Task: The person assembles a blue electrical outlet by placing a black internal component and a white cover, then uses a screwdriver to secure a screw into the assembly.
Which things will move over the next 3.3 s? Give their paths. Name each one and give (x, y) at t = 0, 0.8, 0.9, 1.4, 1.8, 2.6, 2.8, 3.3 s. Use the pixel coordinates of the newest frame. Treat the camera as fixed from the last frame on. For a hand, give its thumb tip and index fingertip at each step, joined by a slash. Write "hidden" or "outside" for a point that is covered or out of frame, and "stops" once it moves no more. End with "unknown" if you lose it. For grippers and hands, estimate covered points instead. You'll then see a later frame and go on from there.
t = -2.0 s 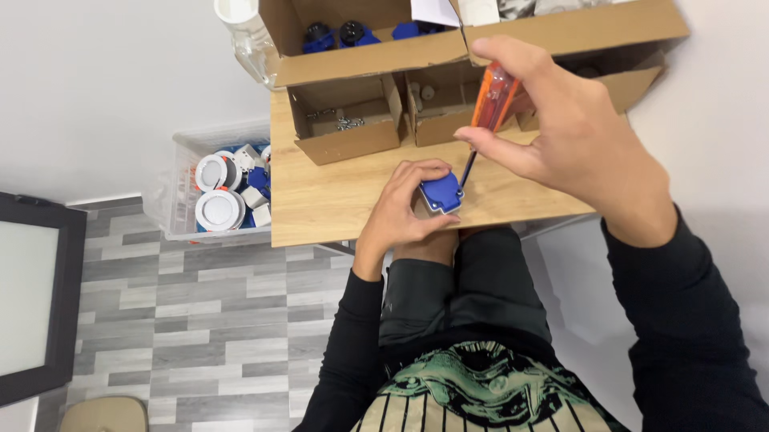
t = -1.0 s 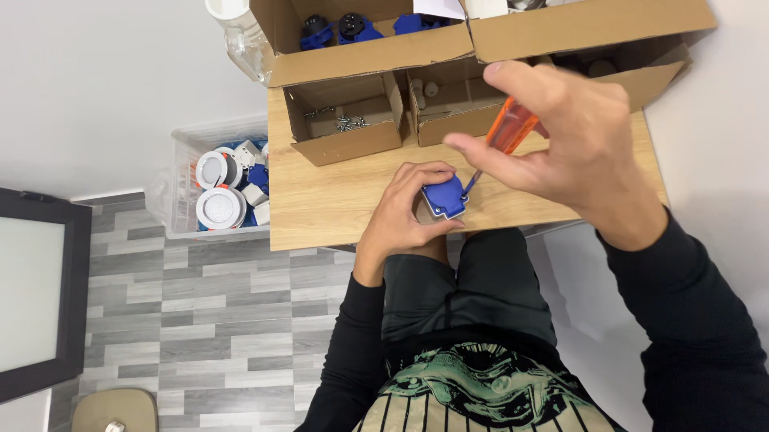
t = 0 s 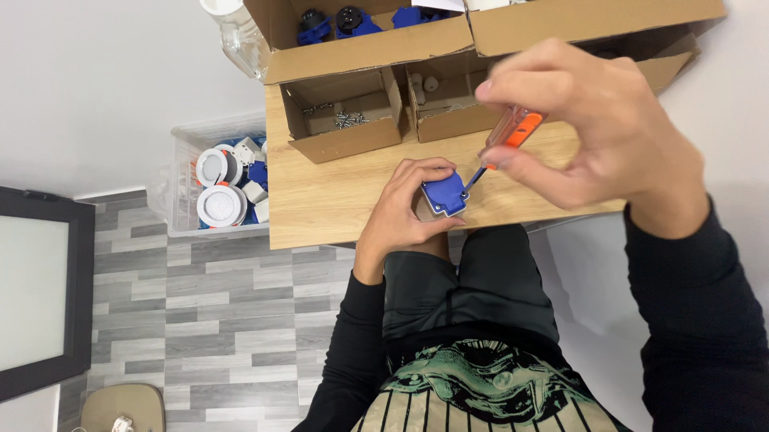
orange-handled screwdriver: (502, 145) (513, 140) (509, 147) (500, 134) (512, 137) (496, 135) (490, 137) (487, 136)
right hand: (482, 150)/(485, 95) (450, 185)/(500, 95) (457, 198)/(495, 105) (478, 153)/(480, 90) (445, 181)/(501, 87) (458, 155)/(482, 90) (455, 144)/(462, 96) (480, 168)/(480, 86)

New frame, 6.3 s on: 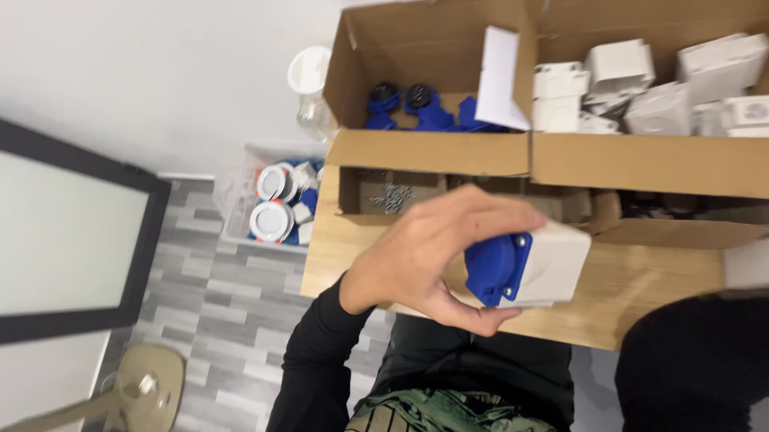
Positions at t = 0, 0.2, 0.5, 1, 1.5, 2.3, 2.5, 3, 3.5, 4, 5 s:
orange-handled screwdriver: hidden hidden outside (656, 156) (713, 159) (687, 130) (679, 182) (653, 169) (662, 203) (669, 176) (650, 170)
assembled blue and white outlet: (529, 264) (607, 210) (597, 169) (540, 156) (547, 144) (567, 128) (556, 148) (537, 151) (535, 172) (536, 165) (540, 170)
left hand: (517, 315)/(532, 226) (570, 262)/(599, 181) (544, 193)/(587, 183) (511, 222)/(521, 75) (518, 208)/(515, 99) (531, 189)/(543, 128) (523, 238)/(516, 70) (507, 204)/(525, 148) (500, 236)/(511, 82) (486, 188)/(521, 171) (514, 215)/(531, 138)

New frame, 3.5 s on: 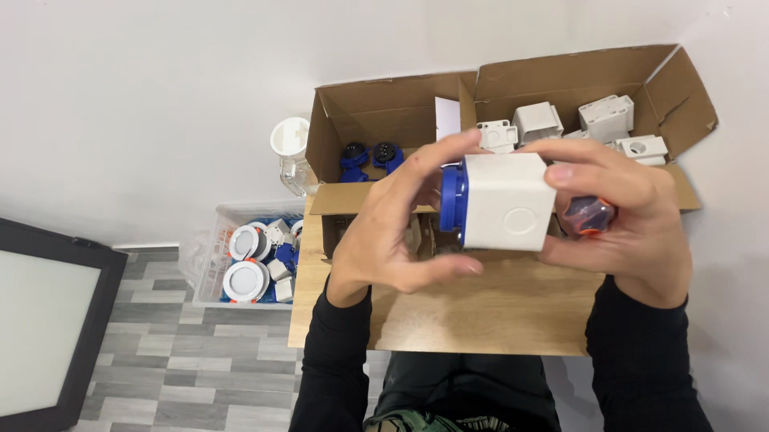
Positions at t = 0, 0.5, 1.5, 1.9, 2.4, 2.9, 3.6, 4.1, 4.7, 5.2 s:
orange-handled screwdriver: (588, 215) (590, 192) (578, 191) (576, 217) (570, 197) (543, 221) (582, 173) (503, 230) (398, 333) (386, 328)
assembled blue and white outlet: (496, 202) (497, 195) (499, 199) (495, 204) (489, 195) (468, 209) (411, 169) (389, 157) (200, 178) (268, 254)
left hand: (480, 252)/(470, 140) (462, 217)/(488, 200) (487, 236)/(491, 176) (502, 267)/(483, 139) (479, 213)/(499, 199) (483, 244)/(480, 151) (429, 218)/(400, 147) (407, 215)/(368, 128) (170, 186)/(191, 164) (257, 242)/(259, 251)
right hand: (521, 238)/(549, 174) (585, 254)/(542, 122) (563, 240)/(528, 134) (514, 243)/(527, 177) (546, 238)/(527, 130) (501, 235)/(505, 188) (576, 195)/(573, 176) (493, 254)/(479, 222) (397, 349)/(397, 335) (382, 346)/(373, 330)

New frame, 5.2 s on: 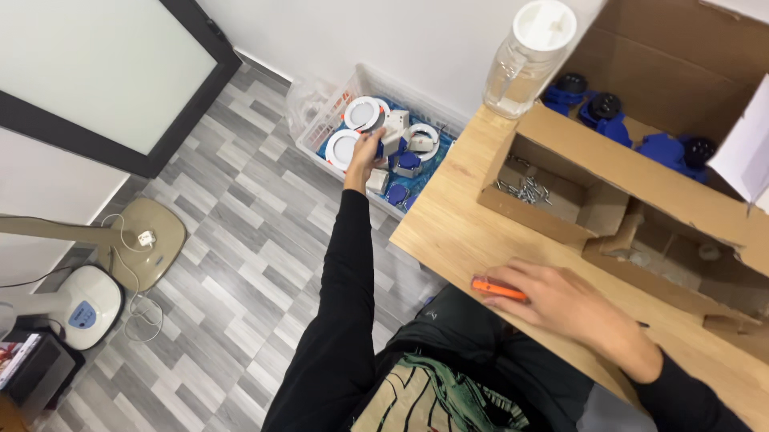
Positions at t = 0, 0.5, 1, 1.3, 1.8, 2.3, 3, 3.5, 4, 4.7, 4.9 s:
orange-handled screwdriver: (517, 295) (515, 287) (512, 281) (512, 276) (521, 279) (534, 278) (601, 299) (612, 305) stops
blue socket with black core: hidden hidden hidden hidden hidden hidden (711, 102) (608, 303) (608, 365) (617, 348) (622, 343)
left hand: (387, 126)/(378, 135) (409, 129)/(392, 130) (432, 85)/(427, 82) (587, 49)/(595, 34) (673, 166)/(680, 137) (697, 184)/(686, 153) (737, 75)/outside (602, 341)/(651, 289) (597, 389)/(629, 350) (611, 370)/(629, 329) (617, 367)/(632, 329)
right hand: (487, 304)/(481, 282) (469, 290)/(468, 273) (470, 284)/(470, 265) (470, 283)/(478, 267) (473, 278)/(482, 262) (483, 276)/(490, 258) (554, 302)/(571, 268) outside outside outside outside

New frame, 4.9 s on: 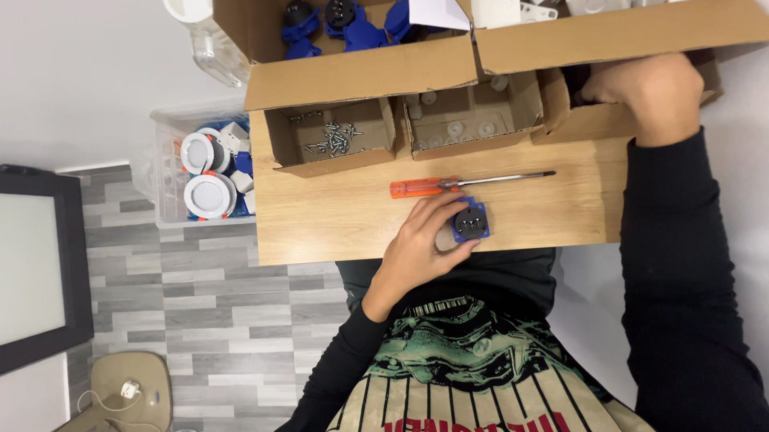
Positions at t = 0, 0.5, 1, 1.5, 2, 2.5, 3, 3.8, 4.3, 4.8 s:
black gasket frame: hidden (589, 89) (542, 202) (483, 232) (476, 212) stops
left hand: (478, 242)/(468, 205) (476, 235)/(467, 198) (473, 238)/(463, 203) (471, 236)/(476, 240) (466, 217)/(473, 221) (461, 217)/(465, 224) (461, 217)/(469, 225) (461, 220)/(467, 227) (462, 224)/(467, 227) (457, 228)/(461, 230)
right hand: (593, 94)/(611, 64) (602, 74)/(589, 73) (575, 184)/(556, 181) (498, 213)/(488, 219) (488, 224)/(489, 225) (486, 222)/(487, 224) (483, 221)/(484, 223) (482, 221)/(483, 221) (480, 215)/(480, 214) (483, 220)/(481, 221)

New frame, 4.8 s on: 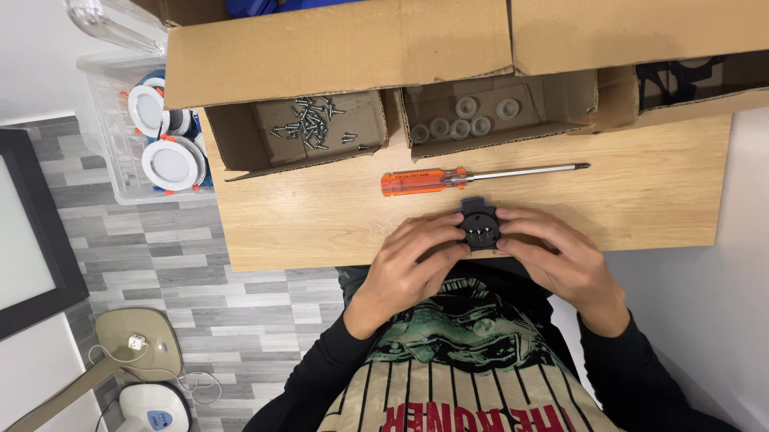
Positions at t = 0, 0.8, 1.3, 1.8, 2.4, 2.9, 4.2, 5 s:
blue socket with black core: (479, 226) (477, 228) (477, 233) (476, 233) (476, 243) (454, 251) (410, 254) (451, 257)
black gasket frame: (481, 228) (478, 231) (477, 236) (477, 236) (477, 245) (457, 253) (413, 253) hidden
white outlet housing: hidden hidden hidden hidden outside outside (540, 228) (468, 236)
left hand: (464, 248)/(469, 251) (482, 256)/(471, 206) (481, 243)/(473, 203) (478, 245)/(468, 203) (484, 258)/(471, 213) (461, 266)/(446, 235) (425, 283)/(397, 219) (464, 295)/(458, 251)
right hand: (496, 237)/(494, 239) (501, 222)/(492, 212) (492, 215)/(485, 212) (492, 217)/(489, 213) (499, 222)/(491, 216) outside (535, 275)/(552, 183) (450, 273)/(452, 212)

